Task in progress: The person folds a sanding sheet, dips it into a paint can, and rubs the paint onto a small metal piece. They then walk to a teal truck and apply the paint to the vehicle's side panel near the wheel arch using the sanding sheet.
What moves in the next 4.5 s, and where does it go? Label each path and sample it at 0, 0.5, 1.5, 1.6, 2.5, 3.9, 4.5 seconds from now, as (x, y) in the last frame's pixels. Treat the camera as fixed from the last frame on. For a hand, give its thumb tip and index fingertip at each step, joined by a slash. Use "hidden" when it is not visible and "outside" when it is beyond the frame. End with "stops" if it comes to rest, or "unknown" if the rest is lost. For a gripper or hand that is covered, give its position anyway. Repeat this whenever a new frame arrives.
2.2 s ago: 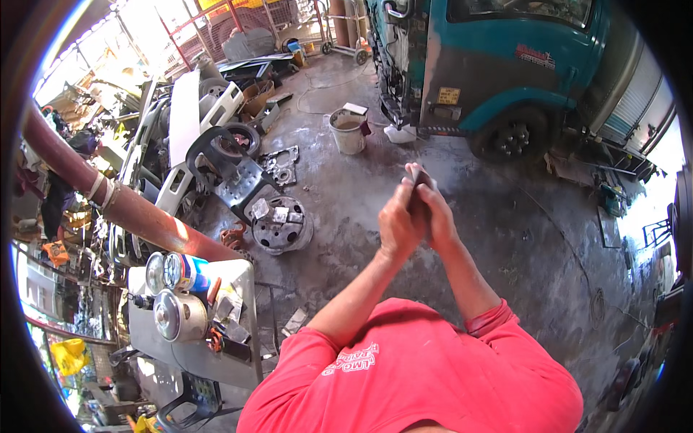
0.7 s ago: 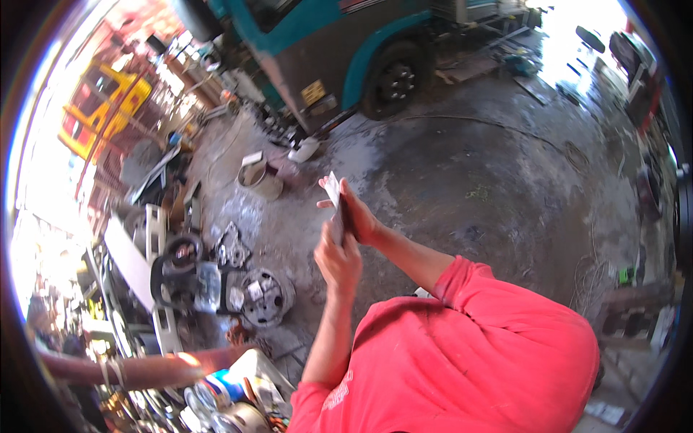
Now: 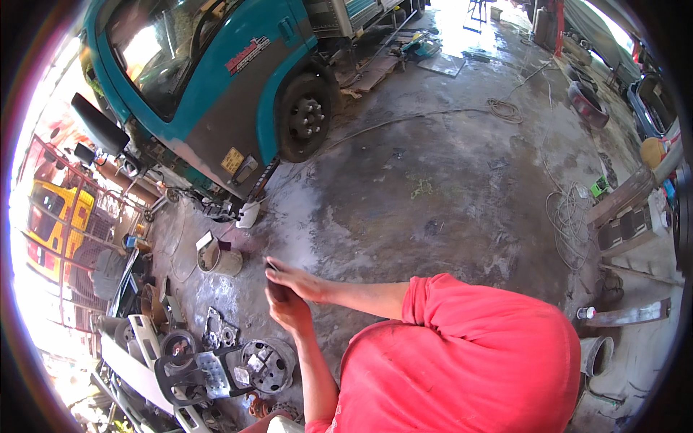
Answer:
thin metal spreader sheet: (277, 290) (258, 295) (230, 331) (233, 331) (274, 354) (348, 381) (357, 392)
thin metal spreader sheet: (279, 274) (288, 284) (304, 320) (299, 328) (290, 348) (345, 363) (359, 380)
left hand: (287, 281)/(283, 281) (262, 295)/(259, 293) (216, 331)/(222, 329) (213, 330)/(229, 324) (267, 350)/(279, 339) (412, 381)/(412, 385) (373, 399)/(349, 402)
right hand: (269, 267)/(267, 258) (272, 268)/(276, 245) (293, 307)/(291, 314) (288, 317)/(285, 320) (284, 342)/(278, 340) (333, 364)/(332, 362) (354, 384)/(351, 380)

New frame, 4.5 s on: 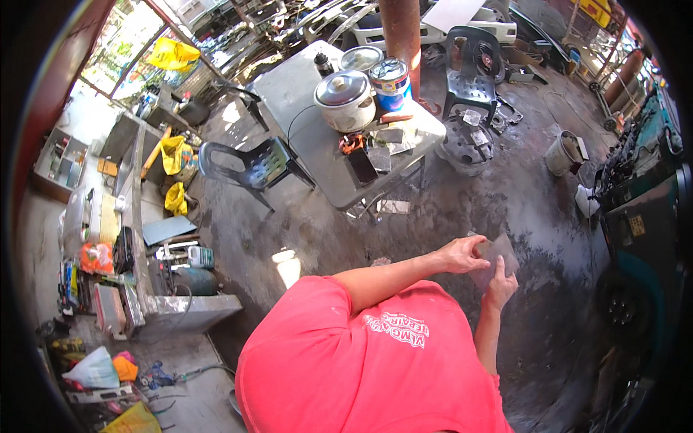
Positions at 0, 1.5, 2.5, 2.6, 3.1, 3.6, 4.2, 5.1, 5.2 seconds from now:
thin metal spreader sheet: (489, 254) (509, 265) (544, 276) (560, 247) (551, 232) (546, 243) (527, 263) (519, 264) (518, 264)
thin metal spreader sheet: (499, 263) (521, 299) (550, 282) (558, 263) (549, 251) (544, 254) (534, 277) (544, 255) (545, 252)
left hand: (481, 267)/(481, 238) (503, 272)/(516, 266) (545, 283)/(559, 276) (552, 267)/(562, 259) (544, 254)/(546, 244) (538, 265)/(546, 255) (519, 273)/(533, 271) (517, 266)/(534, 262) (520, 264)/(537, 260)
right hand: (501, 259)/(501, 255) (559, 303)/(547, 280) (576, 270)/(581, 247) (567, 264)/(575, 241) (552, 254)/(556, 231) (563, 260)/(559, 234) (570, 263)/(569, 232) (575, 255)/(564, 224) (571, 250)/(558, 222)

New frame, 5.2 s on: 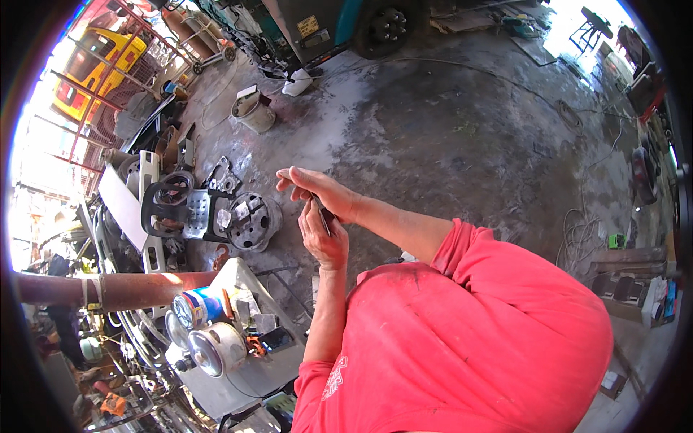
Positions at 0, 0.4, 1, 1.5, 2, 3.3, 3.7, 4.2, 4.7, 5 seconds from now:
thin metal spreader sheet: (324, 218) (281, 197) (283, 196) (358, 208) (297, 177) (304, 189) (248, 227) (274, 238) (302, 240) (291, 240)
thin metal spreader sheet: (302, 196) (291, 194) (313, 201) (323, 173) (302, 169) (293, 183) (319, 206) (323, 203) (331, 217) (331, 233)
left hand: (324, 212)/(317, 196) (296, 199)/(292, 194) (297, 199)/(293, 192) (350, 227)/(340, 199) (307, 195)/(298, 189) (305, 201)/(300, 197) (257, 228)/(256, 221) (279, 243)/(275, 235) (291, 232)/(284, 226) (284, 234)/(273, 228)
right hand: (292, 169)/(276, 176) (286, 188)/(273, 182) (300, 182)/(304, 172) (322, 139)/(297, 158) (304, 163)/(281, 167) (298, 166)/(277, 176) (310, 185)/(313, 200) (313, 193)/(314, 195) (309, 201)/(303, 194) (305, 218)/(297, 210)

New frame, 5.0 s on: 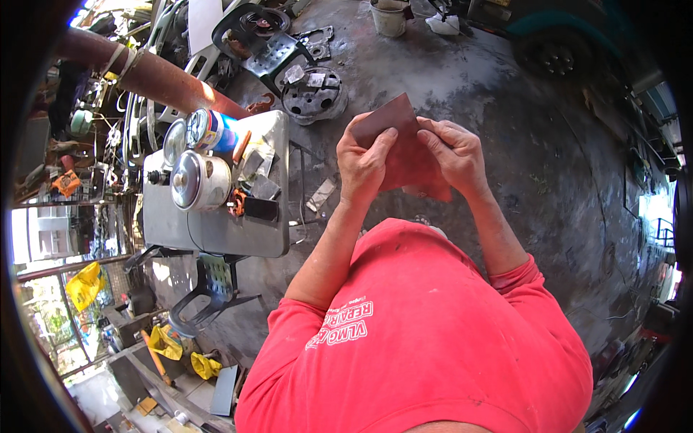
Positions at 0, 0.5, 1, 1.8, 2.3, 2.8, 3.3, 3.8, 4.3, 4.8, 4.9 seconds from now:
thin metal spreader sheet: (392, 141) (389, 134) (386, 133) (398, 150) (395, 143) (410, 155) (426, 152) (404, 146) (408, 141) (410, 140) (416, 144)
thin metal spreader sheet: (431, 168) (430, 174) (435, 166) (448, 197) (458, 156) (449, 165) (445, 190) (450, 153) (450, 175) (463, 156) (464, 152)
left hand: (392, 130)/(384, 116) (392, 127)/(390, 109) (387, 119)/(380, 106) (400, 145)/(406, 125) (391, 129)/(388, 118) (411, 147)/(406, 120) (421, 151)/(426, 126) (403, 137)/(392, 112) (410, 137)/(409, 99) (405, 123)/(404, 114) (409, 126)/(410, 120)
right hand: (421, 135)/(419, 121) (417, 138)/(409, 131) (429, 135)/(427, 124) (426, 155)/(422, 154) (509, 109)/(448, 108) (438, 155)/(433, 137) (443, 169)/(428, 159) (448, 153)/(450, 125) (452, 158)/(443, 127) (471, 146)/(450, 116) (454, 146)/(441, 114)

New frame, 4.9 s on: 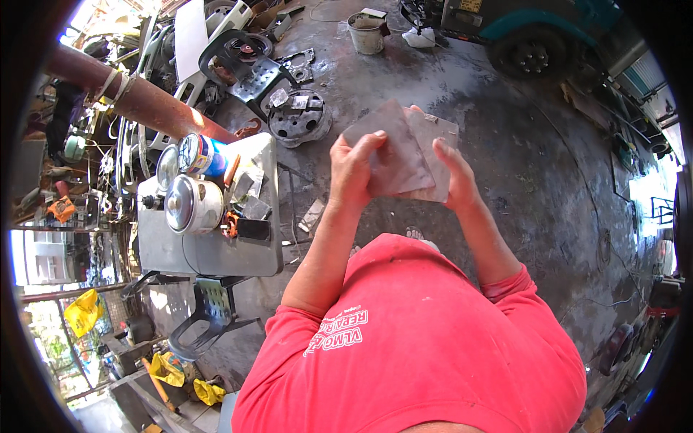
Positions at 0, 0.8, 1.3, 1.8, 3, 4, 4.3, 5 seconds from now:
thin metal spreader sheet: (390, 149) (463, 141) (449, 148) (432, 111) (423, 130) (418, 128) (427, 125) (430, 142)
thin metal spreader sheet: (435, 152) (446, 109) (446, 115) (432, 123) hidden (427, 134) (425, 117) (422, 124)
left hand: (382, 133)/(383, 128) (447, 154)/(457, 133) (455, 146)/(450, 145) (435, 124)/(435, 118) (436, 130)/(429, 124) (417, 139)/(415, 129) (420, 133)/(417, 124) (423, 154)/(420, 138)
right hand: (425, 146)/(411, 120) (492, 113)/(425, 84) (463, 106)/(427, 96) (438, 120)/(431, 107) (443, 123)/(423, 122) (438, 118)/(406, 117) (444, 116)/(408, 112) (446, 112)/(409, 109)

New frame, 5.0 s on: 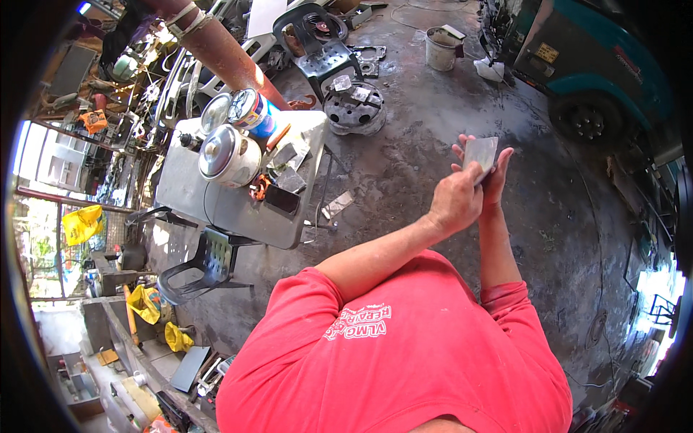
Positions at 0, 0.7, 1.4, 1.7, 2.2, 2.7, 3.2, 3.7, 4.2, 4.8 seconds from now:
thin metal spreader sheet: (484, 173) (441, 134) (454, 135) (393, 184) (345, 302) (354, 235) (385, 118) (402, 110) (376, 91) (386, 93)
thin metal spreader sheet: (480, 154) (469, 164) (454, 190) (460, 209) (505, 282) (467, 191) (400, 139) (415, 126) (393, 99) (400, 108)
dark-framed eyeglasses: (241, 104) (241, 104) (241, 104) (241, 104) (241, 104) (241, 104) (241, 104) (227, 95) (268, 222) (261, 196)
left hand: (475, 182)/(476, 166) (444, 141)/(440, 137) (449, 146)/(445, 137) (393, 180)/(396, 178) (347, 289)/(346, 288) (346, 223)/(353, 226) (259, 101)/(248, 96) (227, 108)/(227, 107) (276, 228)/(274, 232) (252, 107)/(252, 108)
right hand: (505, 150)/(472, 135) (473, 152)/(463, 143) (464, 158)/(443, 153) (474, 202)/(454, 196) (511, 278)/(508, 275) (474, 181)/(458, 176) (397, 127)/(394, 128) (412, 115)/(412, 118) (386, 92)/(387, 95) (395, 99)/(396, 101)

